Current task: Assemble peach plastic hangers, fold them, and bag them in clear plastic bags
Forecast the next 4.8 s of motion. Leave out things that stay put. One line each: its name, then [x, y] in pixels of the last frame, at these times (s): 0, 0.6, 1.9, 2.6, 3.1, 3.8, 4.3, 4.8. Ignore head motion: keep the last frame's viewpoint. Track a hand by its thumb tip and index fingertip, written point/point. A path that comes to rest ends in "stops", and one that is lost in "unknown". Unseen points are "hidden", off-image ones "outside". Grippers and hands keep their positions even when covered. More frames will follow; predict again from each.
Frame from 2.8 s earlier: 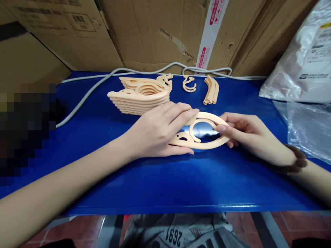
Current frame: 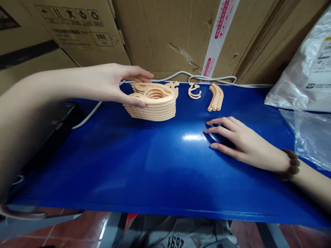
bunch of small peach hanger clips: [174, 87] [174, 87] [174, 87] [174, 87] [174, 87] [174, 87] [174, 87] [176, 96]
left hand: [147, 104]/[150, 77] [147, 105]/[150, 76] [131, 102]/[140, 72] [195, 125]/[203, 98] [205, 139]/[206, 129] [201, 143]/[205, 130] stops
right hand: [212, 146]/[205, 135] [212, 146]/[204, 135] [212, 146]/[205, 134] [212, 146]/[205, 133] [217, 135]/[211, 128] [218, 129]/[213, 126] [186, 94]/[180, 92] [172, 96]/[169, 98]

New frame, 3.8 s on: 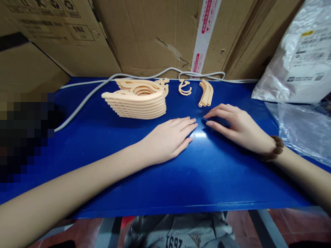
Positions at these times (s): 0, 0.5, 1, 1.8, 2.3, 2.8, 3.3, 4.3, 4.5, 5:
long peach hanger arm: [212, 94] [212, 94] [212, 94] [212, 94] [211, 94] [202, 134] [172, 136] [164, 129] stops
peach hanger hook: [184, 89] [184, 89] [184, 89] [184, 89] [184, 89] [184, 89] [184, 89] [193, 81] [198, 76] [198, 102]
bunch of small peach hanger clips: [163, 84] [163, 84] [167, 92] [180, 93] stops
left hand: [193, 138]/[197, 125] [193, 138]/[198, 126] [192, 138]/[197, 125] [192, 138]/[197, 125] [192, 137]/[197, 125] [193, 113]/[187, 118] [189, 111]/[186, 124] [185, 128]/[179, 130] [183, 130]/[179, 130] [183, 130]/[178, 131]
right hand: [208, 123]/[204, 120] [176, 89]/[171, 88] [163, 93]/[160, 95] [204, 78]/[206, 77] [209, 86]/[210, 81] [195, 120]/[196, 103] [194, 100]/[191, 94] [192, 80]/[197, 79] [201, 72]/[204, 75] [196, 110]/[199, 112]

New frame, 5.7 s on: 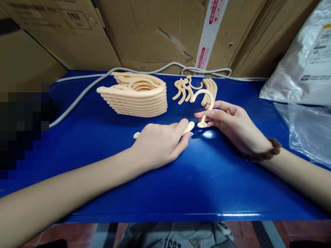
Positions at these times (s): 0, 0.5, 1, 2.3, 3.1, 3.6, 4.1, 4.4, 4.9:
long peach hanger arm: [165, 132] [167, 132] [170, 131] [168, 131] [168, 132] [167, 132] [171, 144] [166, 152] [167, 152]
peach hanger hook: [208, 101] [215, 104] [213, 104] [215, 108] [213, 112] [212, 113] [197, 107] [194, 111] [194, 112]
long peach hanger arm: [215, 89] [215, 89] [215, 89] [215, 89] [215, 89] [215, 89] [215, 89] [216, 93] [236, 118]
left hand: [187, 133]/[179, 134] [187, 134]/[182, 136] [191, 135]/[189, 132] [192, 137]/[187, 131] [188, 138]/[189, 131] [187, 138]/[188, 134] [196, 139]/[191, 132] [195, 132]/[190, 139] [195, 134]/[190, 139]
right hand: [204, 111]/[204, 110] [206, 115]/[212, 112] [206, 117]/[210, 110] [205, 120]/[201, 92] [203, 123]/[195, 100] [200, 126]/[193, 103] [213, 106]/[214, 88] [213, 107]/[213, 92] [228, 104]/[240, 101]

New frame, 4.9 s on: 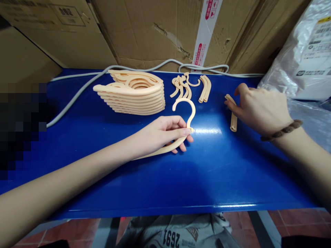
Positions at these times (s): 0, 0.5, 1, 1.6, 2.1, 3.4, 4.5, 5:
long peach hanger arm: [233, 114] [211, 124] [213, 142] [213, 141] [206, 133] [205, 136] stops
left hand: [193, 131]/[188, 136] [191, 127]/[190, 129] [191, 127]/[191, 128] [191, 128]/[191, 130] [192, 122]/[194, 130] [190, 128]/[199, 129] [190, 129]/[198, 128] [191, 129]/[193, 138]
right hand: [226, 100]/[237, 97] [212, 124]/[211, 123] [206, 128]/[206, 131] [210, 143]/[211, 140] [203, 136]/[204, 136] [201, 139]/[191, 136] [200, 141]/[195, 141] [199, 140]/[191, 141]

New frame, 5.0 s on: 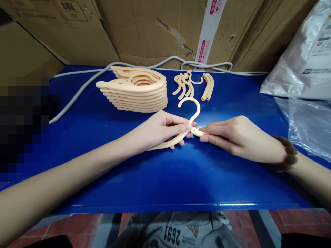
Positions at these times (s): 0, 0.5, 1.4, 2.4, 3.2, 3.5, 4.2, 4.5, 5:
long peach hanger arm: [165, 145] [167, 146] [163, 133] [161, 132] [198, 139] [197, 133] [198, 132] stops
peach hanger hook: [197, 107] [199, 108] [205, 114] [201, 110] [204, 114] [204, 117] stops
long peach hanger arm: [209, 136] [210, 136] [215, 130] [206, 110] [206, 106] [205, 110] [206, 113] stops
left hand: [194, 127]/[195, 136] [194, 129]/[197, 137] [194, 140]/[187, 134] [196, 140]/[188, 134] [196, 142]/[192, 136] [192, 133]/[186, 131] [185, 131]/[190, 126] [192, 133]/[189, 128] [183, 130]/[177, 138]
right hand: [202, 138]/[193, 139] [202, 139]/[196, 142] [202, 138]/[208, 134] [200, 137]/[199, 127] [216, 115]/[213, 117] [217, 113]/[213, 111] [217, 113]/[212, 113] [213, 110]/[209, 108] [187, 82]/[192, 81]

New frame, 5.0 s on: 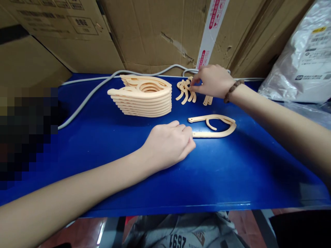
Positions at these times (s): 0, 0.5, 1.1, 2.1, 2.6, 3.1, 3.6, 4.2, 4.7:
long peach hanger arm: [205, 135] [206, 135] hidden [201, 135] [203, 133] [210, 126] [213, 123] [212, 126] [211, 128]
peach hanger hook: [208, 123] [207, 123] hidden [208, 122] [211, 117] [212, 114] [213, 107] [212, 108] [211, 109]
long peach hanger arm: [211, 117] [211, 116] [214, 114] [212, 116] [216, 111] [217, 110] [219, 102] stops
small curved peach hanger clip: [193, 94] [197, 88] [213, 138] [190, 121] [188, 119] [186, 120] [186, 123] [187, 128] [188, 129]
left hand: [188, 133]/[182, 141] [190, 132]/[183, 139] [208, 130]/[202, 134] [196, 121]/[188, 127] [192, 120]/[184, 127] [191, 122]/[184, 123] [192, 124]/[187, 126] [195, 133]/[182, 135] [195, 134]/[183, 133]
right hand: [189, 88]/[193, 87] [191, 80]/[192, 82] [208, 133]/[205, 130] [205, 136]/[209, 136] [205, 135]/[207, 135] [207, 128]/[206, 125] [208, 125]/[208, 121] [208, 130]/[204, 124] [206, 132]/[202, 126]

